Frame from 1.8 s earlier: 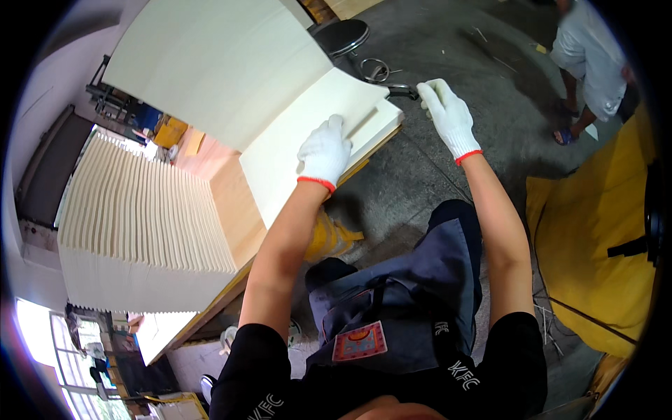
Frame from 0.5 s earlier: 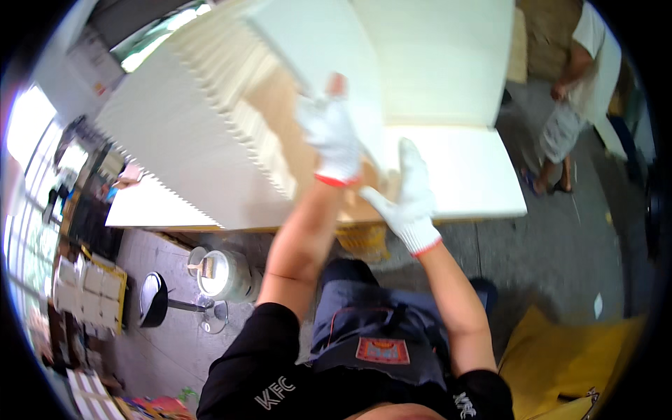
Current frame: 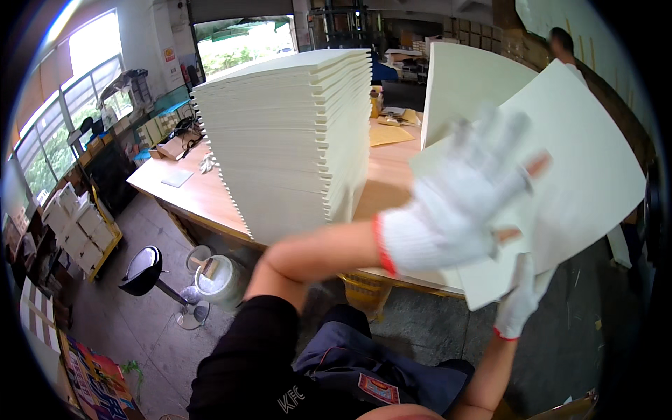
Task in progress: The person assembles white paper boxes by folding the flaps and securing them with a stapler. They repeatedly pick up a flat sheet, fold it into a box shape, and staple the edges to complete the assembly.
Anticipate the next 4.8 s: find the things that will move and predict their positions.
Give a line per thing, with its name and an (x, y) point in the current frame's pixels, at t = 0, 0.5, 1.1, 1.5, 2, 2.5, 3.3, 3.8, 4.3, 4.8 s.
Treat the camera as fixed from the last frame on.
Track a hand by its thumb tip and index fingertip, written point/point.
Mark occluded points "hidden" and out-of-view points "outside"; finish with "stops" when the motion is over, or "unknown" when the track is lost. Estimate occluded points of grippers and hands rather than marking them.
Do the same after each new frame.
bundle of white paper sheets: (551, 173) (354, 14) (272, 64) (259, 66) (262, 64) (261, 67) hidden hidden hidden hidden
left hand: (500, 224)/(535, 150) (215, 14)/outside (211, 77)/(219, 76) (212, 86)/(215, 79) (210, 86)/(212, 82) (209, 87)/(212, 83) (278, 316)/(280, 313) (484, 275)/(491, 275) (494, 277)/(499, 275) (497, 276)/(504, 271)
right hand: (528, 253)/(542, 235) (440, 11)/(445, 6) (328, 38)/(361, 44) (320, 65)/(333, 58) (319, 67)/(328, 64) (317, 68)/(326, 66) (532, 277)/(537, 279) (510, 277)/(519, 283) (526, 275)/(518, 279) (521, 275)/(515, 280)

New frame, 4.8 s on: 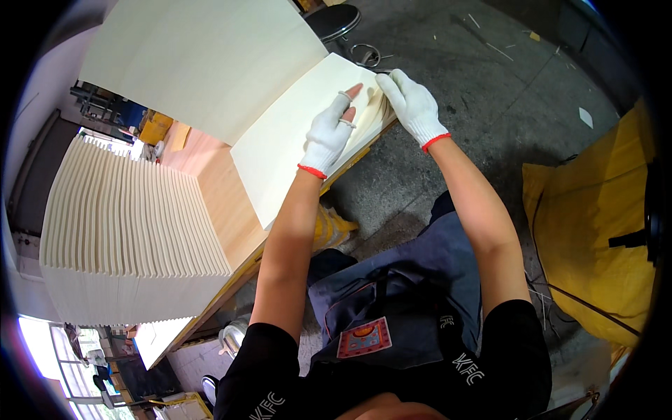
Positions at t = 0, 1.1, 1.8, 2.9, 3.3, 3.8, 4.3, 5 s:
left hand: (357, 110)/(361, 95) (370, 121)/(365, 105) (370, 120)/(365, 104) (363, 113)/(366, 101) (371, 117)/(369, 100) (369, 122)/(365, 106) stops

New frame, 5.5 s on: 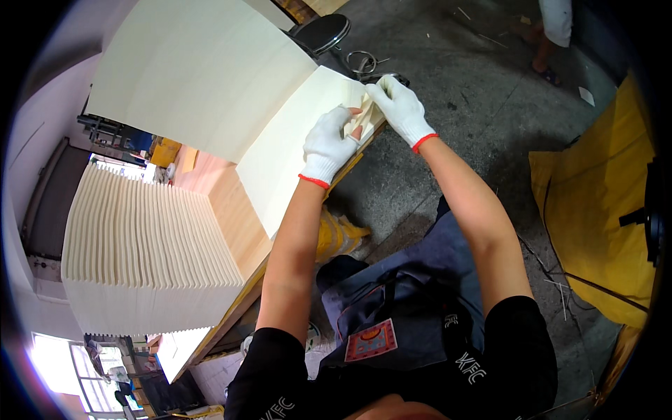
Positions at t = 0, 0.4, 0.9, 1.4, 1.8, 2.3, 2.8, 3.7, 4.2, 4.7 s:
bundle of white paper sheets: (296, 144) (296, 144) (169, 200) (173, 197) (151, 152) (116, 135) (41, 241) (73, 283) stops
left hand: (360, 131)/(360, 112) (330, 141)/(324, 125) (167, 206)/(160, 202) (153, 198)/(149, 194) (177, 162)/(155, 166) (100, 249)/(67, 214) (40, 305)/(34, 298) (86, 315)/(84, 309) stops
right hand: (368, 87)/(377, 93) (400, 84)/(400, 92) (271, 245)/(267, 197) (271, 244)/(264, 196) (240, 198)/(226, 162) (237, 91)/(251, 38) (32, 190)/(36, 185) (62, 258)/(68, 244) (66, 259)/(70, 243) (66, 265)/(69, 249)

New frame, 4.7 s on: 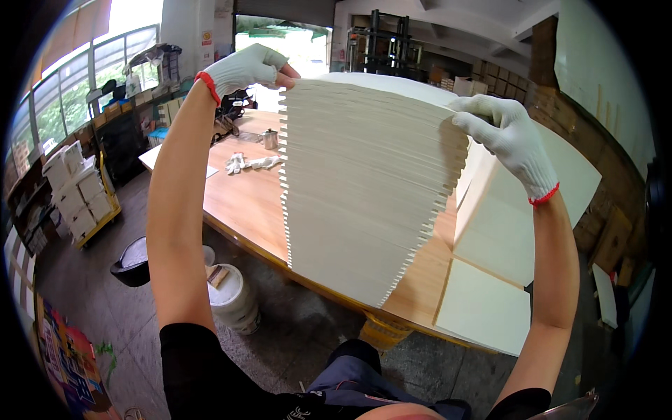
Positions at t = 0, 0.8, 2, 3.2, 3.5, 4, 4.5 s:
left hand: (290, 85)/(294, 78) (289, 86)/(293, 79) (460, 331)/(475, 333) (504, 343)/(513, 333) stops
right hand: (460, 121)/(455, 118) (459, 121)/(453, 119) (527, 348)/(526, 359) (532, 337)/(525, 336) stops

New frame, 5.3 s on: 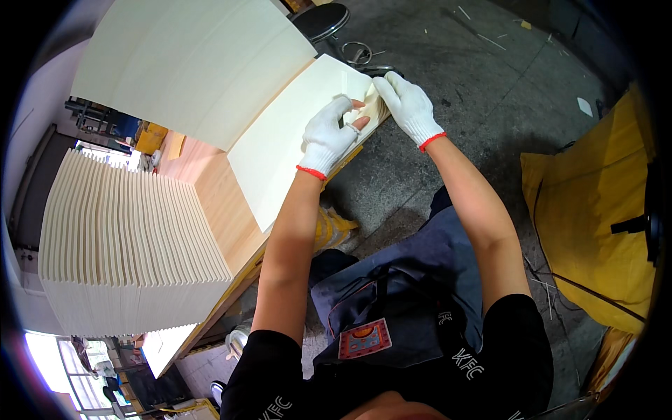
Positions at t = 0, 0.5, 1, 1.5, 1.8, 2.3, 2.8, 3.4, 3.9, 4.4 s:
left hand: (366, 121)/(357, 106) (358, 115)/(360, 101) (357, 113)/(358, 100) (367, 121)/(360, 107) (353, 113)/(357, 101) (362, 115)/(363, 104) (367, 117)/(362, 107) (366, 122)/(361, 105) (360, 115)/(362, 101) (368, 124)/(360, 106)

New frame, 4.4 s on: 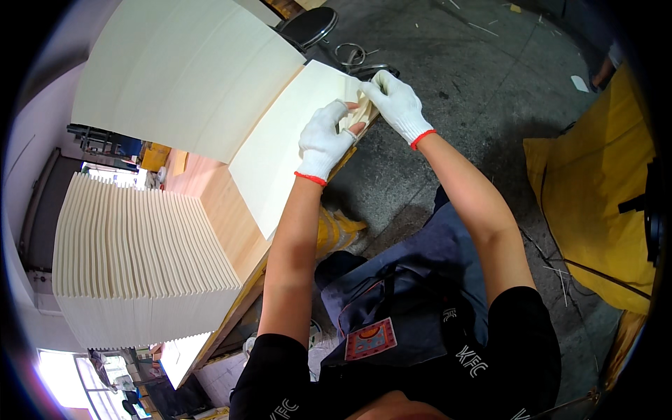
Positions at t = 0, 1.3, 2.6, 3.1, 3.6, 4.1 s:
bundle of white paper sheets: (292, 141) (174, 199) (60, 209) (43, 265) (69, 299) (68, 299)
left hand: (361, 125)/(352, 108) (166, 205)/(158, 204) (66, 309)/(39, 290) (52, 316)/(49, 309) (82, 327)/(81, 321) (83, 328)/(83, 321)
right hand: (363, 85)/(375, 92) (265, 242)/(261, 190) (136, 75)/(156, 34) (36, 227)/(46, 207) (51, 278)/(54, 258) (57, 275)/(58, 259)

